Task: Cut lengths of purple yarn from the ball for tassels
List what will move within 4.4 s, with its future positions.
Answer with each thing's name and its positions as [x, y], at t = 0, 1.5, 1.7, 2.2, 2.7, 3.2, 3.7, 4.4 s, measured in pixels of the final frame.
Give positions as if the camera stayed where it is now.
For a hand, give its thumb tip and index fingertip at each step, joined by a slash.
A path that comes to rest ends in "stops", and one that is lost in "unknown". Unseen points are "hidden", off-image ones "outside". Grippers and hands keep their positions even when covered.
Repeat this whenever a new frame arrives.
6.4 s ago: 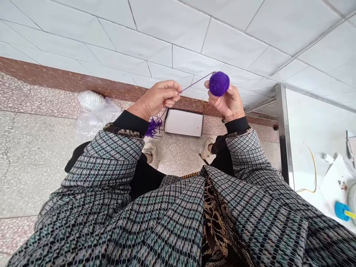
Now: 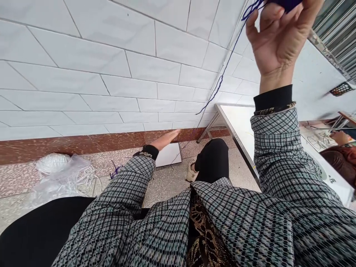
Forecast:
purple yarn ball: [286, 4] [228, 53] [229, 50] outside outside outside outside outside
right hand: outside [228, 43]/[235, 47] [223, 46]/[237, 42] outside outside outside outside outside

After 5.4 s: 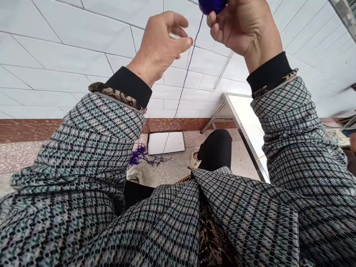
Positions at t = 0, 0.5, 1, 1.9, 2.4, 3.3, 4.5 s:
purple yarn ball: [212, 6] outside [203, 22] [166, 85] [167, 95] [165, 103] [169, 89]
left hand: [184, 45]/[185, 30] [186, 41]/[189, 42] [165, 105]/[164, 104] [155, 111]/[156, 107] [165, 114]/[162, 123] [157, 109]/[152, 117] [168, 115]/[158, 123]
right hand: outside outside [201, 3]/[208, 13] [162, 81]/[167, 82] [162, 94]/[167, 90] [158, 99]/[158, 99] [164, 92]/[168, 89]

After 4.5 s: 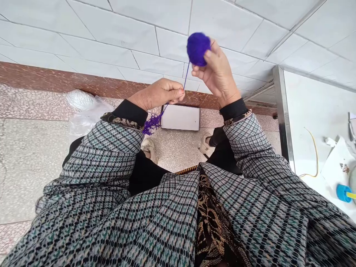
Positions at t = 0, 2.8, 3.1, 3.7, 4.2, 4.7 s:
purple yarn ball: [199, 49] [282, 41] [276, 37] [276, 34] [203, 63] [199, 55]
right hand: [190, 55]/[196, 49] [271, 18]/[243, 41] [276, 43]/[243, 45] [284, 39]/[271, 43] [200, 56]/[201, 57] [192, 51]/[197, 51]

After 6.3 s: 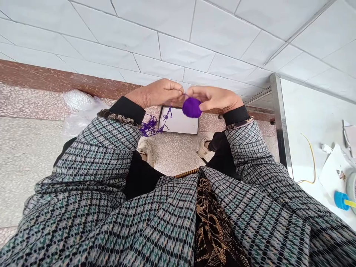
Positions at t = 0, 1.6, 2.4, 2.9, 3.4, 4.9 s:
purple yarn ball: [192, 108] [332, 47] [289, 9] [296, 18] [255, 22] [296, 26]
left hand: [183, 98]/[174, 102] [142, 126]/[132, 130] [188, 116]/[193, 98] [170, 113]/[164, 116] [167, 97]/[171, 91] [130, 90]/[127, 89]
right hand: [194, 113]/[189, 101] [327, 56]/[328, 51] [281, 20]/outside [310, 15]/[296, 23] [270, 12]/outside [286, 15]/[265, 33]

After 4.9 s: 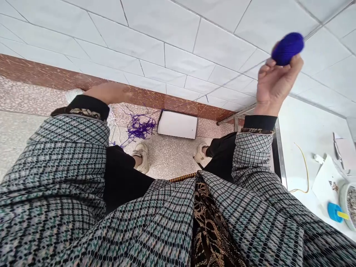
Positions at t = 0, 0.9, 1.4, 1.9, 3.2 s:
purple yarn ball: [288, 48] [204, 61] [203, 89] [234, 52] [297, 68]
left hand: [134, 93]/[130, 92] [191, 88]/[189, 95] [186, 96]/[176, 100] [184, 91]/[181, 96] unknown
right hand: [278, 39]/[261, 52] [201, 58]/[206, 58] [199, 90]/[191, 81] [236, 57]/[237, 55] [302, 75]/[312, 75]

